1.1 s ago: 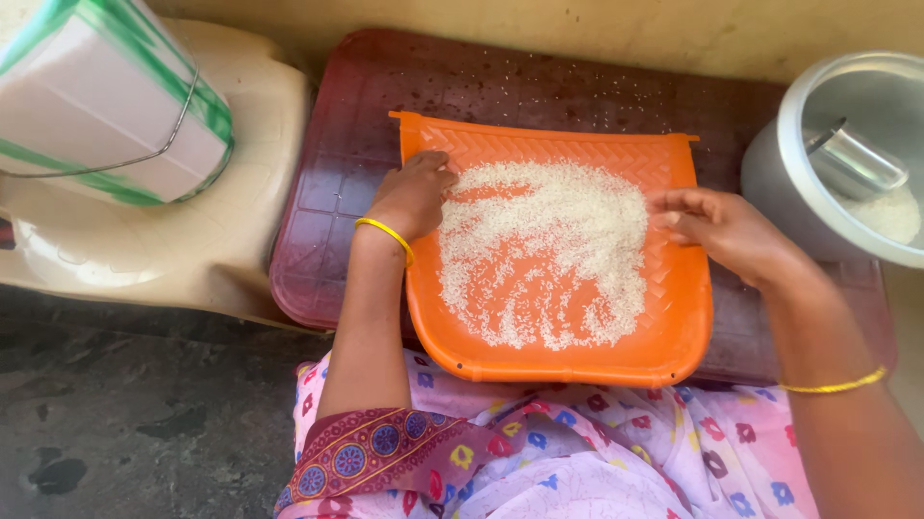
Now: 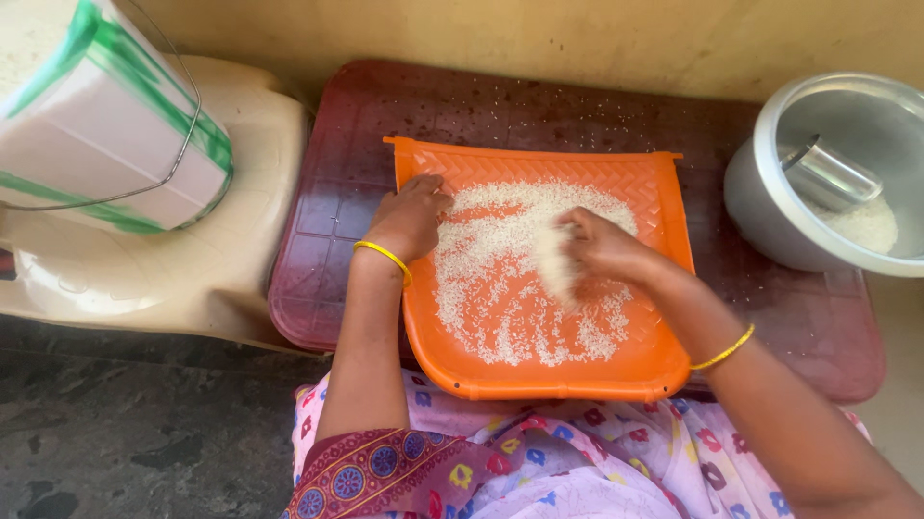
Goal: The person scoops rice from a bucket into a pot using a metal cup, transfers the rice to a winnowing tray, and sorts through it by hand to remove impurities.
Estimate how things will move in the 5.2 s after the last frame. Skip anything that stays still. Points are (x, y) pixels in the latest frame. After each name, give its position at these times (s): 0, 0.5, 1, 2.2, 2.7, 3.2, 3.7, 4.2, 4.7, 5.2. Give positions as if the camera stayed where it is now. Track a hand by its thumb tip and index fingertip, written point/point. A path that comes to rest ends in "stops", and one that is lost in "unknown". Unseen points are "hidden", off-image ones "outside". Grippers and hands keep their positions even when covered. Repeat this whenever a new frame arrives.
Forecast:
batch of white rice grains: (531, 259) (525, 259) (527, 253) (545, 279) (547, 277) (543, 276) stops
left hand: (431, 222)/(449, 207) (430, 225)/(447, 213) (431, 223)/(447, 204) (468, 261)/(486, 254) (510, 284)/(523, 286) (500, 261)/(515, 255) (517, 284)/(520, 280) (523, 280)/(529, 288) (522, 276)/(532, 279) (537, 282)/(546, 287)
right hand: (566, 242)/(563, 218) (621, 217)/(615, 194) (452, 290)/(439, 280) (682, 245)/(677, 232) (649, 265)/(646, 254) (647, 273)/(641, 258) (645, 279)/(638, 262) (644, 279)/(635, 264) (645, 282)/(635, 264) (643, 287)/(633, 268)

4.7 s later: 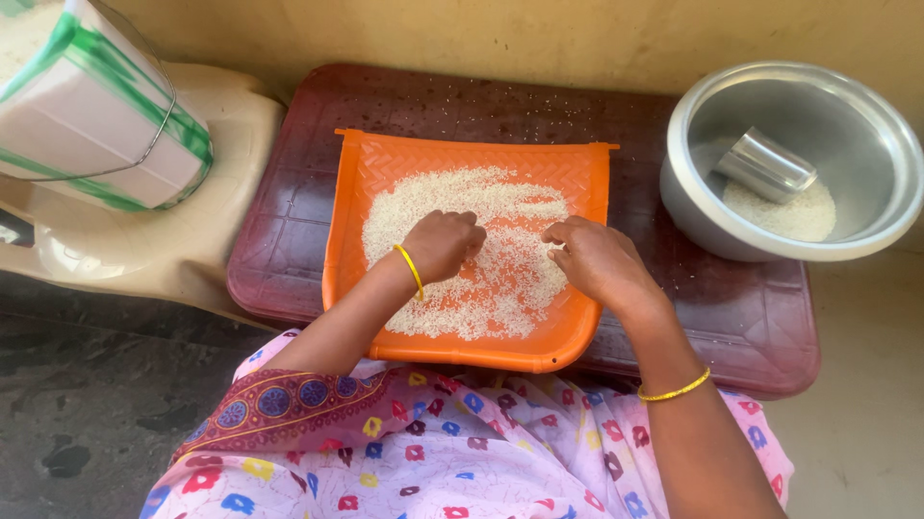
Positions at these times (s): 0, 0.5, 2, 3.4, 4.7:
orange plastic winnowing tray: (469, 249) (469, 249) (469, 249) (447, 200) outside
batch of white rice grains: (469, 252) (468, 253) (417, 259) (439, 345) outside
left hand: (457, 253)/(465, 256) (468, 258)/(475, 263) (569, 408)/(591, 341) (292, 229)/(287, 190) outside
right hand: (554, 255)/(549, 240) (553, 259)/(548, 243) (555, 251)/(548, 230) (571, 245)/(564, 251) outside

